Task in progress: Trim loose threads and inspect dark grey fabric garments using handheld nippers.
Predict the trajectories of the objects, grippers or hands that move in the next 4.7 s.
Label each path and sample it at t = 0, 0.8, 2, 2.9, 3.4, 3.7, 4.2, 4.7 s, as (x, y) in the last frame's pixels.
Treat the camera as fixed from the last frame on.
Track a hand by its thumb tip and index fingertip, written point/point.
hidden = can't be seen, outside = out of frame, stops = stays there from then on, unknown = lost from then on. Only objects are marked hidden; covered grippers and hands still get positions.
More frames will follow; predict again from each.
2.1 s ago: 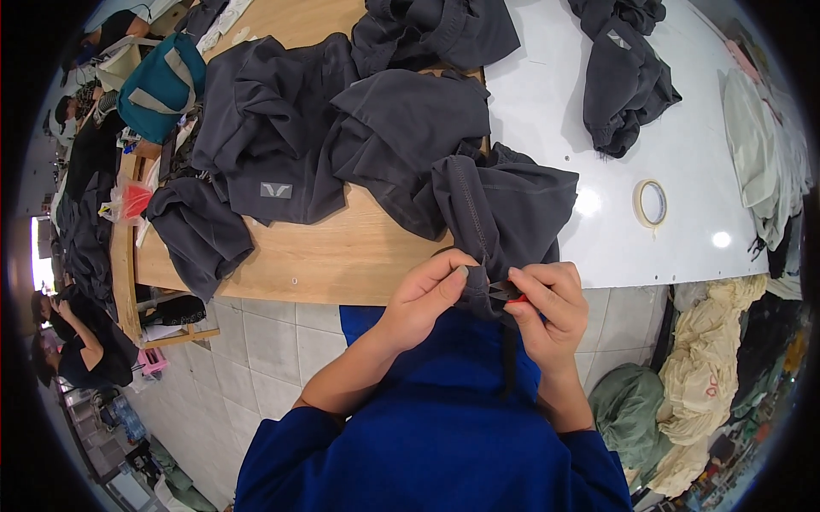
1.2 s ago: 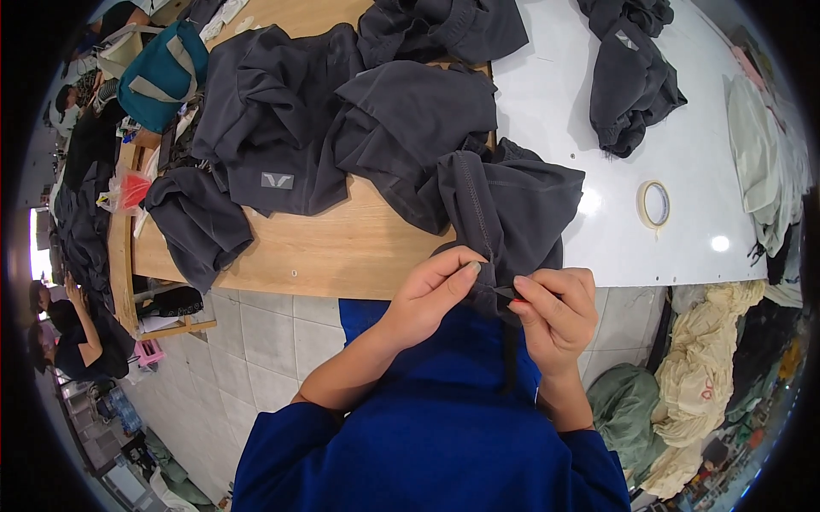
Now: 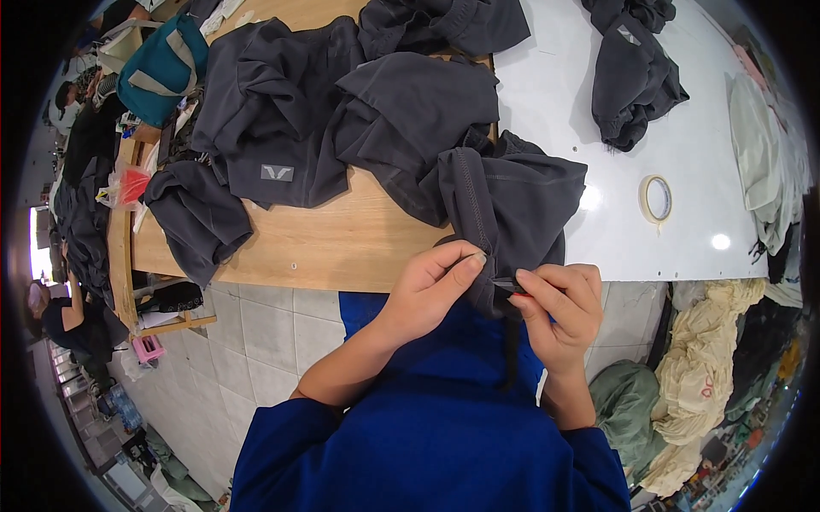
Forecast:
red thread nippers: (516, 289) (518, 292) (628, 261) (524, 341) (559, 320) (527, 367) (518, 357) (532, 324)
left hand: (477, 259)/(489, 268) (478, 264)/(491, 270) (476, 280)/(480, 282) (457, 234)/(484, 246) (463, 244)/(485, 247) (461, 236)/(486, 233) (446, 238)/(472, 234) (445, 239)/(469, 235)
right hand: (508, 299)/(521, 276) (508, 299)/(521, 271) (594, 245)/(575, 244) (507, 295)/(505, 286) (507, 274)/(522, 252) (477, 343)/(480, 316) (485, 317)/(496, 303) (501, 276)/(516, 255)

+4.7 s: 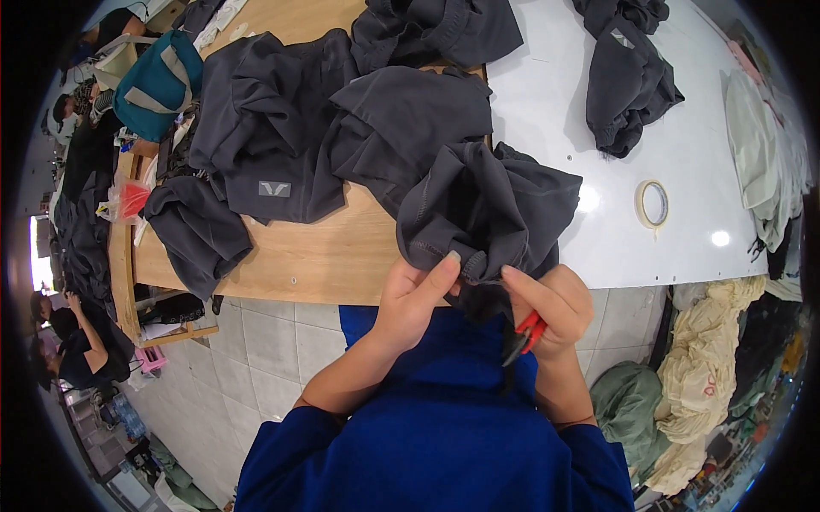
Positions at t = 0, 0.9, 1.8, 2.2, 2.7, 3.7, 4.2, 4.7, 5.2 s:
red thread nippers: (527, 337) (537, 339) (519, 283) (518, 290) (510, 293) (509, 292) (516, 293) (494, 296) (509, 304)
left hand: (439, 256)/(463, 252) (412, 232)/(450, 229) (397, 239)/(433, 236) (411, 253)/(447, 267) (433, 278)/(445, 293) (433, 274)/(445, 289) (417, 273)/(442, 285) (449, 312)/(464, 301) (452, 297)/(447, 293)
right hand: (495, 290)/(510, 271) (505, 311)/(527, 280) (494, 281)/(521, 258) (499, 291)/(521, 264) (500, 298)/(516, 267) (503, 301)/(520, 276) (507, 299)/(523, 268) (486, 308)/(497, 275) (499, 311)/(509, 279)

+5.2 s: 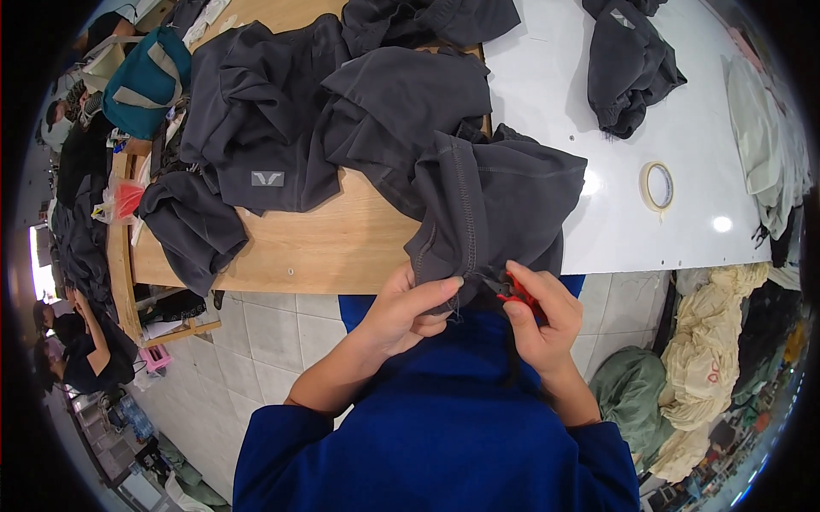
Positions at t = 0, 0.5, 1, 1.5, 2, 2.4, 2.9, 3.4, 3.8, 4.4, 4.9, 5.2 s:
red thread nippers: (514, 291) (511, 286) (510, 288) (525, 281) (520, 281) (514, 290) (508, 288) (513, 286) (524, 285) (556, 276) (518, 285) (516, 281)
left hand: (454, 284)/(448, 280) (459, 271)/(471, 270) (467, 273)/(463, 282) (470, 295)/(463, 274) (457, 281)/(453, 277) (454, 267)/(458, 273) (457, 264)/(457, 271) (459, 263)/(460, 270) (461, 261)/(465, 268) (470, 268)/(468, 278) (464, 260)/(465, 266) (464, 263)/(467, 268)
right hand: (503, 298)/(513, 263) (495, 297)/(513, 258) (496, 296)/(511, 263) (511, 290)/(531, 256) (509, 289)/(527, 255) (502, 295)/(520, 263) (497, 294)/(513, 267) (500, 291)/(516, 263) (501, 292)/(523, 258) (518, 265)/(519, 255) (499, 287)/(520, 253) (498, 284)/(519, 250)

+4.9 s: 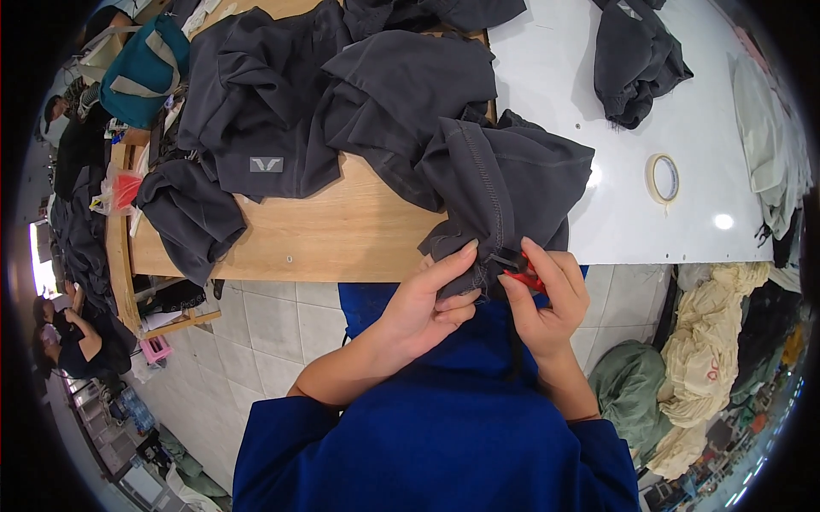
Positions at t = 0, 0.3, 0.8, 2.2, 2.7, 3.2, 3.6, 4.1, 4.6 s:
left hand: (467, 248)/(469, 253) (468, 250)/(471, 255) (466, 252)/(473, 259) (401, 211)/(438, 210) (393, 210)/(420, 204) (397, 213)/(422, 206) (397, 215)/(423, 207) (401, 218)/(428, 198) (449, 261)/(452, 221)
right hand: (503, 276)/(526, 241) (502, 273)/(525, 238) (505, 274)/(525, 242) (478, 277)/(491, 254) (501, 273)/(524, 249) (511, 264)/(525, 250) (508, 264)/(523, 249) (512, 266)/(532, 246) (529, 283)/(526, 245)

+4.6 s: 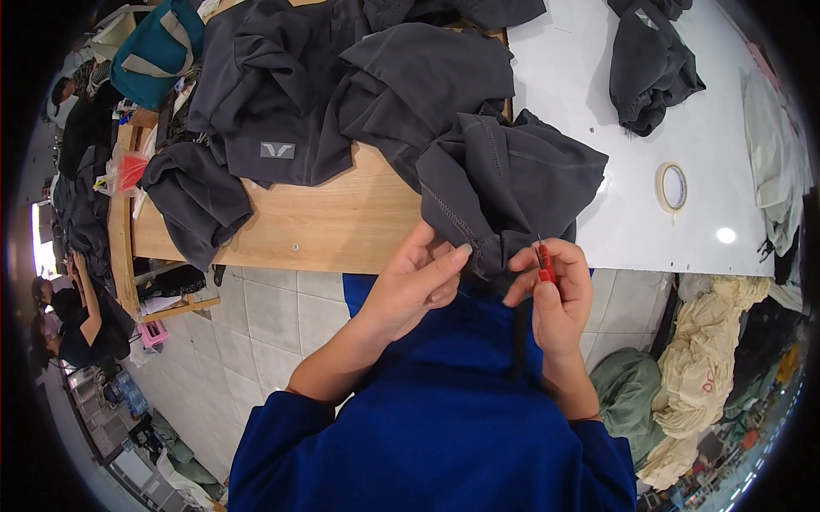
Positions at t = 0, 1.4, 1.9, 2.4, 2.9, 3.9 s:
red thread nippers: (545, 265) (527, 275) (540, 282) (543, 280) (550, 278) (568, 239)
left hand: (462, 255)/(466, 215) (465, 265)/(472, 260) (493, 290)/(495, 283) (497, 291)/(500, 282) (501, 294)/(506, 282) (348, 269)/(346, 272)
right hand: (540, 281)/(539, 244) (513, 276)/(532, 244) (524, 279)/(544, 252) (523, 277)/(543, 255) (531, 275)/(551, 254) (535, 235)/(542, 232)

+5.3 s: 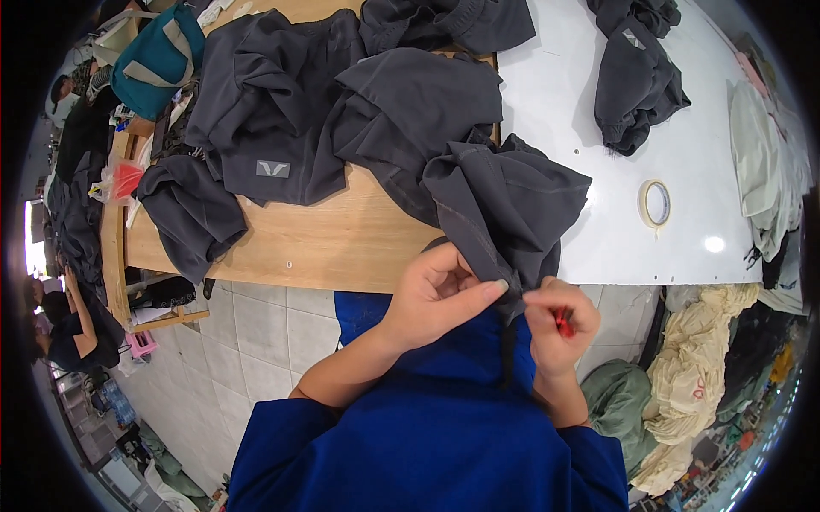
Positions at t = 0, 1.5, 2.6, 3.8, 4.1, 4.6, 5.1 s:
dark grey shorts: (507, 215) (508, 212) (493, 223) (499, 225) (498, 224) (503, 228) (451, 234)
red thread nippers: (564, 323) (532, 299) (588, 263) (545, 248) (511, 253) (552, 290) (590, 279)
left hand: (495, 291)/(496, 277) (486, 279)/(487, 252) (416, 259)/(424, 242) (439, 279)/(445, 282) (407, 207)/(419, 192) (441, 264)/(429, 266) (323, 210)/(326, 205)
right hand: (515, 309)/(527, 295) (514, 320)/(535, 276) (581, 259)/(563, 252) (535, 238)/(522, 234) (492, 250)/(490, 244) (515, 270)/(529, 273) (601, 258)/(582, 260)

